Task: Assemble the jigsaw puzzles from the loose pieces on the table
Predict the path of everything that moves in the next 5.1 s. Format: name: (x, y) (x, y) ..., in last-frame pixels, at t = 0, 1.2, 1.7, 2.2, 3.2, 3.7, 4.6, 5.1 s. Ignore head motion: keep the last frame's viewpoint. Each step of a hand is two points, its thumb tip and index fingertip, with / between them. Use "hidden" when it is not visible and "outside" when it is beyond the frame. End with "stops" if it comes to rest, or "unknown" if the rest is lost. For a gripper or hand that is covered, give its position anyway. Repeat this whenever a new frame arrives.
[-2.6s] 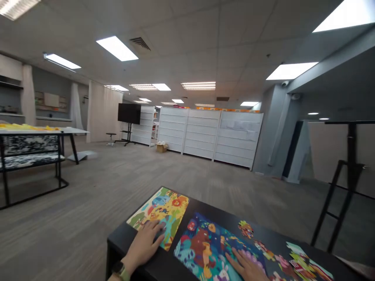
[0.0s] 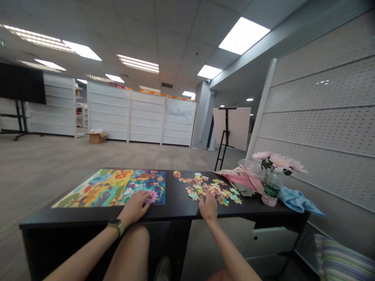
pale blue and green puzzle piece: (203, 198) hidden (202, 199) (203, 195) (205, 185) stops
brown and lime puzzle piece: (194, 196) (194, 196) (194, 196) (200, 200) (184, 188) (175, 190) (177, 194) (177, 195)
left hand: (150, 200)/(152, 199) (189, 191)/(191, 188) (190, 187)/(189, 189) (186, 193)/(187, 190) (183, 188)/(183, 189) (170, 185)/(176, 182) (177, 198)/(175, 192) (173, 199)/(179, 191)

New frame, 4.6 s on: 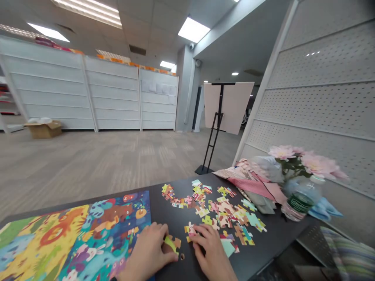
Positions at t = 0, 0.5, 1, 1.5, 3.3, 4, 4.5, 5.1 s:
brown and lime puzzle piece: (172, 246) (173, 251) (174, 251) (174, 251) hidden (194, 264) (194, 259) (193, 254)
pink and brown puzzle piece: hidden hidden hidden hidden (211, 201) (189, 239) (180, 268) (180, 264)
left hand: (173, 256)/(167, 242) (166, 264)/(175, 240) (165, 265)/(178, 242) (165, 265)/(180, 243) unknown
right hand: (199, 244)/(188, 239) (208, 243)/(195, 231) (207, 241)/(195, 234) (206, 241)/(195, 235) (211, 206)/(209, 201) (189, 232)/(191, 229) (201, 272)/(195, 259) (197, 267)/(196, 261)

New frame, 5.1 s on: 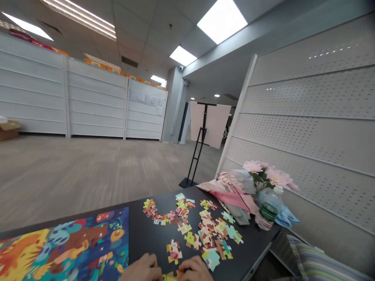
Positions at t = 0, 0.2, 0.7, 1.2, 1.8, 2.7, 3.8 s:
brown and lime puzzle piece: (173, 277) (174, 280) (183, 275) (183, 275) (183, 275) (183, 275) hidden
pink and maroon puzzle piece: (173, 217) (173, 217) (174, 217) (173, 219) outside hidden hidden
right hand: outside outside (179, 223)/(173, 214) (173, 219)/(174, 215) (192, 238)/(190, 242) (191, 235)/(186, 236) (190, 213)/(190, 214)

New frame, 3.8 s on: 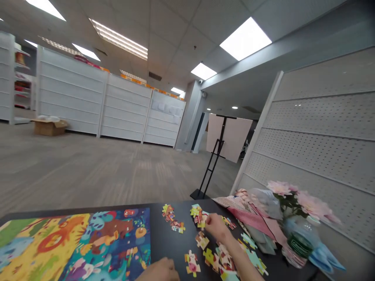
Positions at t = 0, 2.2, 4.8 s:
right hand: (207, 226)/(207, 228) (164, 212)/(169, 208) (204, 231)/(203, 223)

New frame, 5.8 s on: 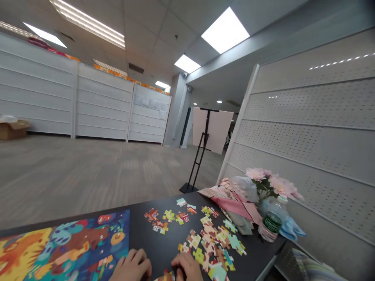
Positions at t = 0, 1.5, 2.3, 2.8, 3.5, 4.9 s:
puzzle piece with blue-grey back: (169, 276) (151, 250) (158, 262) stops
red barn window puzzle piece: (158, 226) (177, 218) (164, 230) (162, 236) (164, 243) (161, 242)
left hand: outside/(149, 277) (164, 265)/(168, 246) (159, 266)/(169, 251) (144, 237)/(152, 234) outside/(156, 257) outside/(156, 258)
right hand: (179, 275)/(171, 269) (179, 219)/(172, 216) (164, 227)/(157, 224) (164, 233)/(157, 235) (179, 270)/(166, 254) (177, 268)/(164, 255)

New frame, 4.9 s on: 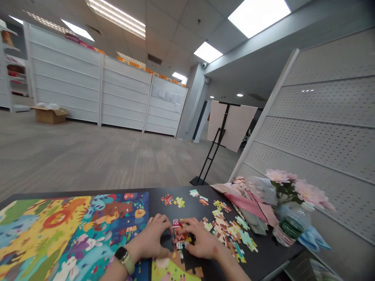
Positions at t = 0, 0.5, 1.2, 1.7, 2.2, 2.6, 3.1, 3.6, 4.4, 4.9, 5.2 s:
puzzle piece with blue-grey back: (180, 244) (175, 244) (172, 247) (185, 244) (185, 244) (185, 244) hidden hidden hidden hidden hidden
red barn window puzzle piece: (176, 225) (174, 227) (171, 233) (178, 223) (182, 225) (182, 227) (181, 226) (176, 221) stops
teal and green puzzle piece: hidden hidden hidden hidden hidden (232, 269) (232, 262) (236, 251) (241, 234) (186, 249) (187, 251)
left hand: (168, 258)/(172, 237) (168, 260)/(172, 233) (170, 259)/(173, 234) (168, 261)/(176, 230) (163, 255)/(174, 228) (167, 261)/(176, 231) (180, 260)/(187, 241) (178, 253)/(186, 235) outside/(186, 237) outside/(184, 248) (178, 279)/(183, 260)
right hand: (190, 249)/(178, 236) (183, 250)/(173, 240) (179, 250)/(170, 245) (191, 244)/(180, 234) (196, 244)/(183, 234) (229, 235)/(221, 227) (232, 271)/(232, 267) unknown

